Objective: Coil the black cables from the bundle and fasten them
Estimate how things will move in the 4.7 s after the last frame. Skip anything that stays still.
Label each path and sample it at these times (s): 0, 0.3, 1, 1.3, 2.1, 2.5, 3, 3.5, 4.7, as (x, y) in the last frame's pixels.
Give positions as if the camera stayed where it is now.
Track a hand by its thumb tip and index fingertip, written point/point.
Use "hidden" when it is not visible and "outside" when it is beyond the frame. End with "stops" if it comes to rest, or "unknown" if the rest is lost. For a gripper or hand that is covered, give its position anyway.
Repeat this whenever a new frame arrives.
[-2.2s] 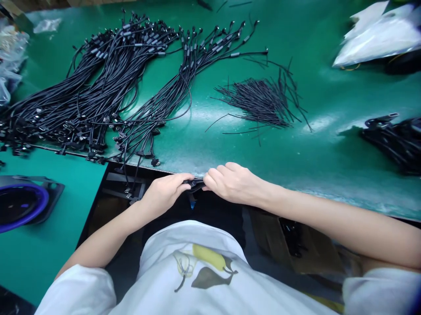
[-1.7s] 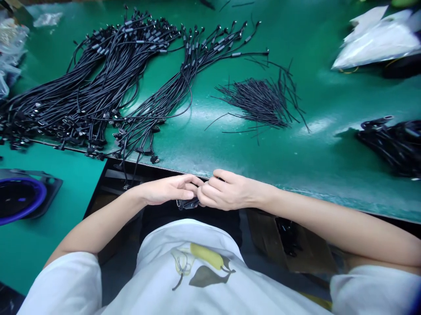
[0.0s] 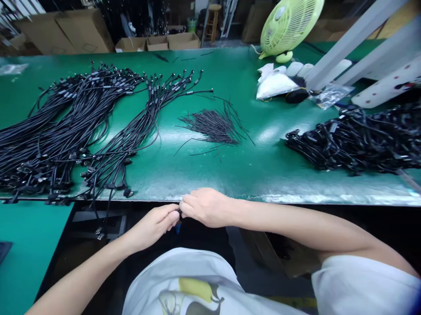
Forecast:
black cable: (180, 211) (179, 206) (167, 196) (169, 189) (162, 212) (165, 214) (159, 191) (160, 195) (170, 199)
black twist tie: hidden hidden (235, 124) (206, 152) hidden hidden (160, 191) (158, 198) hidden
left hand: (180, 212)/(176, 225) (174, 207)/(172, 218) (170, 199)/(172, 207) (172, 194)/(177, 189) (166, 208)/(167, 214) (167, 215)/(173, 208) (147, 209)/(165, 211) (157, 204)/(160, 199) (170, 188)/(176, 196)
right hand: (182, 214)/(188, 212) (198, 179)/(196, 177) (239, 123)/(236, 125) (217, 152)/(214, 155) (169, 211)/(172, 209) (167, 207)/(174, 210) (158, 193)/(167, 202) (164, 193)/(169, 201) (178, 190)/(168, 185)

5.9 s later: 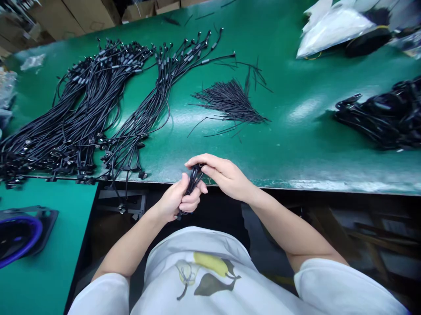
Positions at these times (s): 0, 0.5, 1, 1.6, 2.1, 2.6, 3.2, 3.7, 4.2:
black cable: (191, 184) (189, 165) (278, 129) outside hidden hidden hidden hidden hidden
black cable: hidden hidden hidden hidden hidden (153, 133) (82, 114) (87, 103) (148, 180)
left hand: (188, 171)/(206, 191) (191, 176)/(194, 182) (195, 196)/(202, 192) (194, 204)/(201, 203) (176, 197)/(184, 194) (140, 195)/(116, 186) (82, 149)/(78, 134) (16, 218)/(47, 217) (143, 195)/(156, 188)
right hand: (202, 166)/(188, 165) (203, 164)/(199, 148) (279, 136)/(270, 143) (419, 103)/outside (395, 100)/outside (167, 139)/(163, 131) (73, 62)/(81, 70) outside (168, 182)/(178, 181)

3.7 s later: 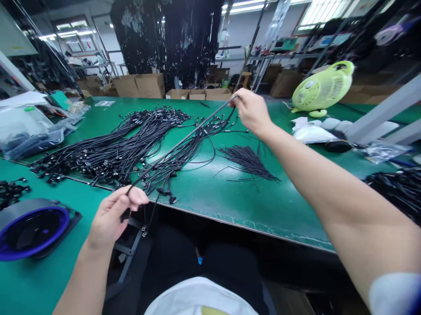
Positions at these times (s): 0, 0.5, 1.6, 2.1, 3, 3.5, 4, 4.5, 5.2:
black cable: (184, 140) (200, 198) (206, 208) (208, 207) (217, 229) (223, 230) (224, 223) (219, 222) (209, 190)
left hand: (125, 195)/(134, 202) (193, 210)/(200, 207) (198, 198)/(203, 212) (196, 201)/(197, 222) (231, 249)/(226, 249) (225, 227)/(228, 236) (225, 220)/(227, 233) (220, 224)/(215, 234) (208, 195)/(209, 205)
right hand: (233, 98)/(229, 106) (213, 203)/(218, 206) (210, 193)/(208, 197) (214, 196)/(207, 205) (203, 204)/(203, 207) (214, 189)/(213, 201) (219, 185)/(217, 194) (217, 228)/(220, 226) (265, 163)/(262, 165)

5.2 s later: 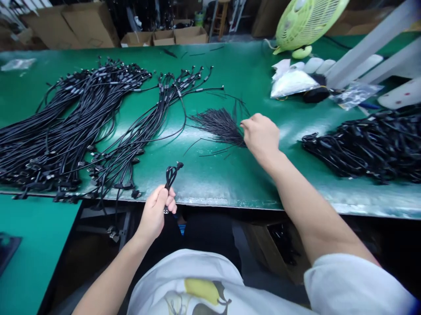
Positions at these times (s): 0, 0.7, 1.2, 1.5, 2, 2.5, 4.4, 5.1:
black cable: (169, 182) (175, 206) (178, 225) (161, 193) (164, 221) (171, 201) hidden hidden
black cable: (174, 135) (174, 135) (174, 135) (174, 135) (174, 135) (174, 135) (170, 138) (118, 114)
black twist tie: (238, 128) (209, 153) (182, 177) (161, 194) (163, 210) (172, 202) hidden hidden
left hand: (169, 187)/(174, 196) (177, 201)/(184, 204) (179, 222)/(185, 223) (156, 192)/(173, 183) (148, 199)/(180, 206) (181, 218)/(176, 188) (120, 228)/(128, 224) (67, 208)/(48, 185)
right hand: (238, 129)/(236, 132) (182, 213)/(175, 207) (184, 224)/(190, 225) (166, 199)/(170, 201) (172, 213)/(179, 218) (177, 199)/(182, 209) (247, 173)/(232, 163) (108, 100)/(111, 102)

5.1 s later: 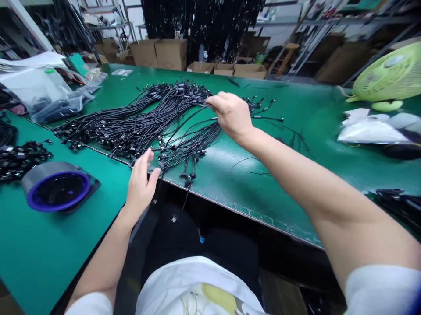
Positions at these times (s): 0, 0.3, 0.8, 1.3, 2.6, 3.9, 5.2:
black cable: (187, 117) (188, 102) (180, 120) (232, 191) (203, 168) (236, 206) (230, 220)
left hand: (158, 169)/(151, 149) (162, 133)/(167, 140) (177, 146)/(176, 156) (230, 211)/(233, 213) (194, 169)/(201, 164) (235, 208)/(229, 220) (234, 222)/(228, 230)
right hand: (211, 105)/(206, 107) (224, 71)/(220, 75) (273, 164)/(276, 166) (268, 180)/(269, 176) (279, 208)/(273, 207) (262, 184)/(241, 201) (233, 225)/(235, 228)

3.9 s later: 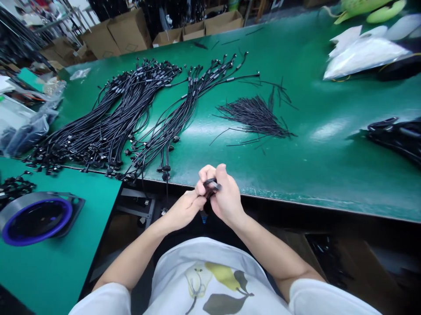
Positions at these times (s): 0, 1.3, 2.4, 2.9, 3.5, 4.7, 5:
black cable: (210, 188) (211, 202) (199, 169) (199, 191) (186, 175) (201, 178) (204, 173)
black twist tie: hidden hidden (198, 172) (193, 174) (188, 177) (202, 182) (206, 177)
left hand: (205, 192)/(205, 204) (210, 205)/(206, 214) (198, 171)/(207, 168) (203, 192)/(199, 203) (179, 166)/(201, 164) (201, 195)/(202, 175) (213, 197)/(208, 169)
right hand: (218, 164)/(206, 185) (212, 207)/(216, 209) (212, 180)/(213, 185) (207, 196)/(201, 192) (191, 176)/(196, 184) (204, 179)/(208, 191) (208, 183)/(203, 175)

